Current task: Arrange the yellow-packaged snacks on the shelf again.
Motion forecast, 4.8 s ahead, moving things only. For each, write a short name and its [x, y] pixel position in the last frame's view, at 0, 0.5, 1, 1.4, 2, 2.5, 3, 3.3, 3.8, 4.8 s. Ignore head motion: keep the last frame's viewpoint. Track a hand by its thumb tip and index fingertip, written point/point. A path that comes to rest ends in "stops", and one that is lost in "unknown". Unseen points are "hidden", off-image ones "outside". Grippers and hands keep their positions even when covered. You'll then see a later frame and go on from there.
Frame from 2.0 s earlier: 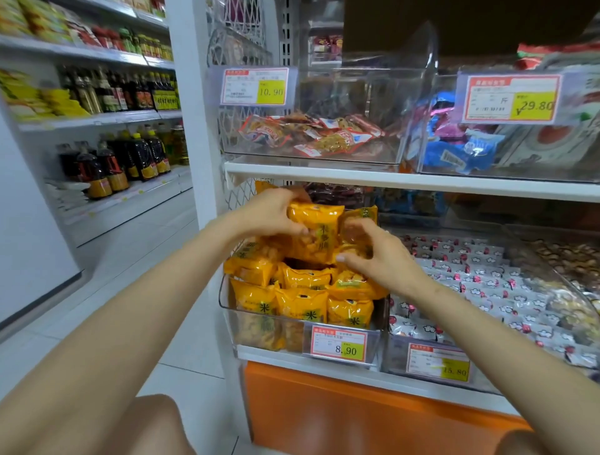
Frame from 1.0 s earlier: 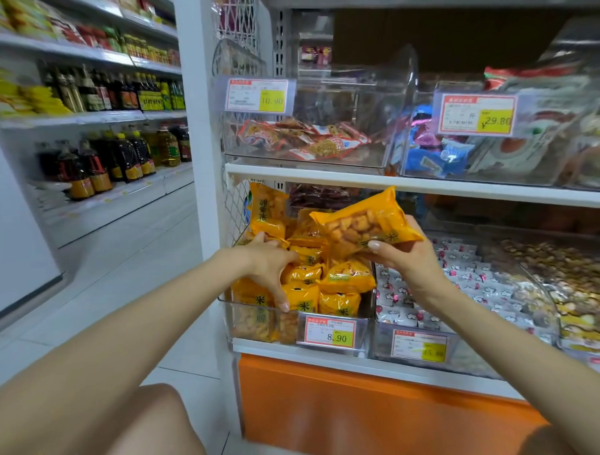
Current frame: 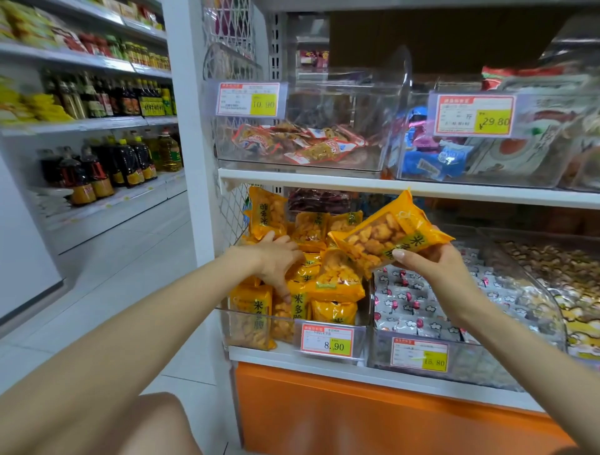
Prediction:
yellow snack packet: [389, 235] [319, 235] [303, 260] [305, 264] [296, 264] stops
yellow snack packet: [268, 212] [268, 212] [268, 212] [268, 212] [268, 212] [264, 206] [300, 210] [314, 210] [355, 212] [394, 225]
yellow snack packet: [234, 256] [234, 256] [234, 256] [234, 256] [234, 256] [234, 256] [245, 255] [249, 241] [326, 250] [326, 247]
yellow snack packet: hidden hidden hidden hidden hidden hidden [261, 228] [261, 228] [261, 228] [277, 232]
left hand: [296, 298]/[307, 251] [318, 253]/[305, 219] [310, 261]/[290, 244] [302, 281]/[303, 241] [268, 266]/[257, 226] [233, 265]/[240, 243] [229, 287]/[236, 271] [235, 268]/[238, 258] [313, 270]/[315, 254] [276, 233]/[267, 210]
right hand: [391, 252]/[394, 232] [339, 238]/[353, 216] [340, 290]/[332, 261] [343, 285]/[342, 267] [304, 236]/[312, 220] [261, 208]/[286, 199] [311, 193]/[317, 200] [315, 203]/[330, 197] [364, 222]/[378, 199] [388, 243]/[405, 215]

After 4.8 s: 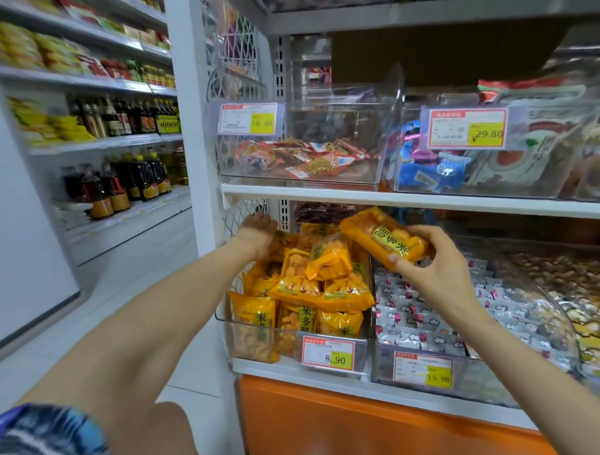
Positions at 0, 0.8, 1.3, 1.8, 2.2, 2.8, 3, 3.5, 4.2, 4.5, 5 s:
yellow snack packet: [384, 238] [401, 242] [389, 245] [322, 258] [291, 259] [366, 258] [366, 257] [370, 255] [364, 257] stops
yellow snack packet: [280, 244] [330, 221] [325, 226] stops
yellow snack packet: hidden hidden hidden hidden hidden hidden hidden hidden [264, 262] [268, 250] [272, 257]
left hand: [279, 244]/[271, 223] [323, 229]/[312, 210] [278, 245]/[274, 232] [290, 258]/[287, 238] [279, 272]/[268, 240] [271, 267]/[277, 247] [276, 272]/[275, 246] [268, 281]/[276, 258] [259, 245]/[258, 243] [257, 230]/[261, 214] [277, 246]/[268, 229]
right hand: [388, 255]/[405, 226] [405, 256]/[422, 231] [396, 258]/[410, 231] [346, 283]/[347, 231] [320, 261]/[329, 218] [389, 256]/[384, 242] [390, 260]/[384, 243] [396, 259]/[388, 243] [391, 259]/[381, 240] [388, 258]/[379, 240] [385, 259]/[378, 239]

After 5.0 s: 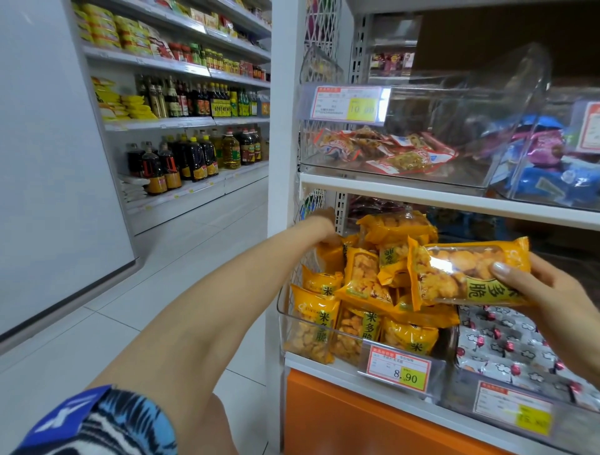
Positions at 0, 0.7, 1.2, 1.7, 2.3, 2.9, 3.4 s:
yellow snack packet: [469, 273] [485, 272] [502, 293] [482, 298] [470, 286] [477, 287] [427, 295]
yellow snack packet: [331, 253] [337, 238] [360, 223] [423, 233] [416, 226] stops
left hand: [339, 242]/[330, 223] [340, 247]/[323, 212] [353, 239]/[329, 217] [406, 241]/[395, 213] [341, 259]/[339, 239] [336, 270]/[338, 256] [368, 283]/[363, 274]
right hand: [511, 281]/[475, 251] [524, 279]/[489, 254] [532, 297]/[510, 274] [517, 298]/[486, 271] [507, 280]/[460, 255] [499, 275]/[468, 262] [458, 293]/[439, 265]

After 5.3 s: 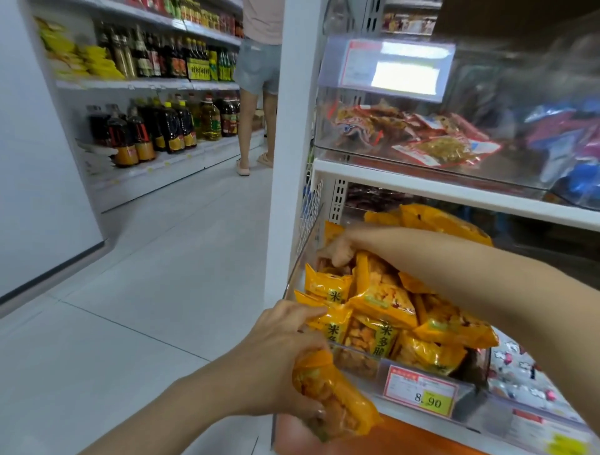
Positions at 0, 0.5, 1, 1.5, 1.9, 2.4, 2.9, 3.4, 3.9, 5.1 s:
yellow snack packet: [334, 394] [333, 393] [333, 391] [333, 388] [331, 345] [344, 381] [324, 378] [316, 380] [278, 316] [295, 298]
yellow snack packet: [326, 321] [326, 321] [326, 321] [326, 321] [326, 321] [326, 321] [326, 321] [326, 321] [328, 278] [354, 272]
yellow snack packet: [328, 286] [329, 279] [332, 278] [332, 278] [332, 278] [330, 275] [328, 272] [332, 272] hidden hidden
left hand: [338, 411]/[342, 352] [336, 408]/[340, 351] [334, 408]/[341, 350] [331, 406]/[337, 351] [330, 358]/[327, 312] [339, 388]/[340, 343] [319, 382]/[324, 340] [312, 382]/[314, 342] [286, 327]/[261, 293] [344, 277]/[357, 204]
right hand: [340, 267]/[324, 267] [347, 262]/[320, 259] [328, 263]/[318, 240] [324, 257]/[320, 227] [327, 234]/[315, 232] [335, 292]/[330, 280] [328, 284]/[325, 264] [318, 265]/[323, 247] [323, 287]/[339, 262] [359, 310]/[360, 241]

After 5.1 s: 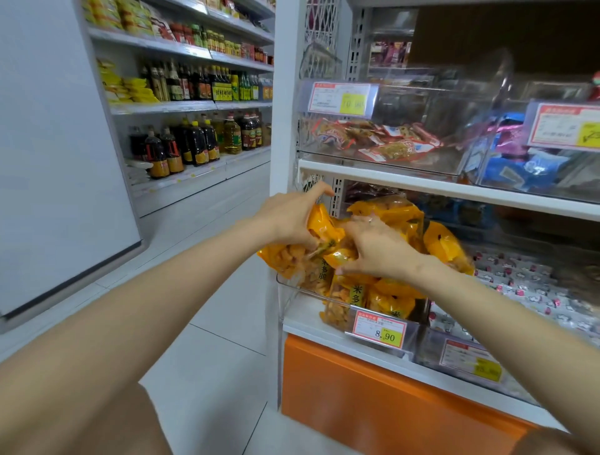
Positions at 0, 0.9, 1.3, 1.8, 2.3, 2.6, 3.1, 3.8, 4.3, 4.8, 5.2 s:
yellow snack packet: [447, 249] [447, 249] [439, 242] [417, 245] [369, 252] [327, 224] [334, 225] [320, 242] [317, 243] [328, 247] [351, 225]
yellow snack packet: [328, 239] [316, 288] stops
left hand: [321, 242]/[331, 191] [311, 269]/[317, 245] [339, 257]/[341, 227] [359, 227]/[361, 239] [383, 244]/[371, 240] [331, 220]/[305, 210] [344, 221]/[317, 211] [325, 242]/[308, 223] [311, 263]/[323, 235] [293, 256]/[321, 235] [309, 245]/[281, 217]
right hand: [334, 270]/[338, 222] [351, 269]/[347, 246] [434, 250]/[435, 214] [414, 241]/[409, 211] [382, 270]/[375, 220] [390, 259]/[400, 212] [393, 258]/[391, 225] [389, 253]/[389, 222] [387, 254]/[388, 223] [361, 272]/[363, 198] [365, 252]/[373, 208]

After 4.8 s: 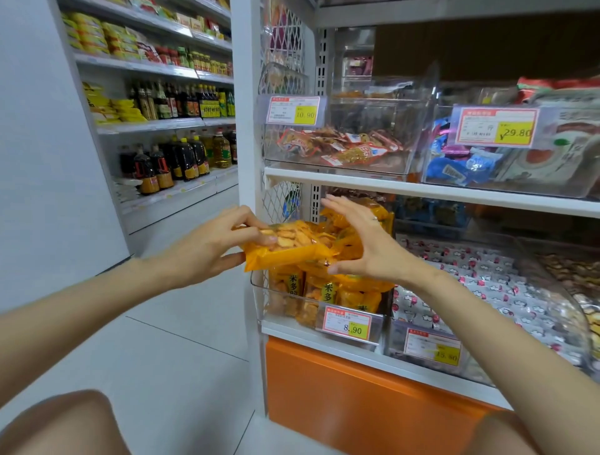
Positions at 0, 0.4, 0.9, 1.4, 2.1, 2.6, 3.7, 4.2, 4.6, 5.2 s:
yellow snack packet: [348, 244] [348, 244] [348, 244] [348, 244] [348, 244] [350, 244] [317, 228] [286, 236] [294, 237] [299, 242]
yellow snack packet: [354, 213] [354, 213] [354, 213] [354, 213] [354, 213] [354, 213] [354, 213] [354, 213] [347, 216] [340, 220]
yellow snack packet: [289, 246] [311, 225] [316, 218] [297, 224] [306, 220] stops
left hand: [257, 256]/[280, 235] [271, 245]/[246, 220] [332, 236]/[307, 225] [295, 236]/[279, 223] [289, 218]/[291, 212] [323, 237]/[318, 220] [313, 219]/[303, 216] [280, 237]/[267, 230] [293, 245]/[279, 240] [274, 270]/[277, 246]
right hand: [321, 268]/[320, 200] [324, 249]/[331, 208] [317, 256]/[338, 207] [358, 250]/[357, 224] [359, 261]/[353, 235] [356, 258]/[354, 224] [339, 239]/[347, 222] [366, 229]/[367, 220] [363, 233]/[357, 205] [347, 226]/[340, 203]

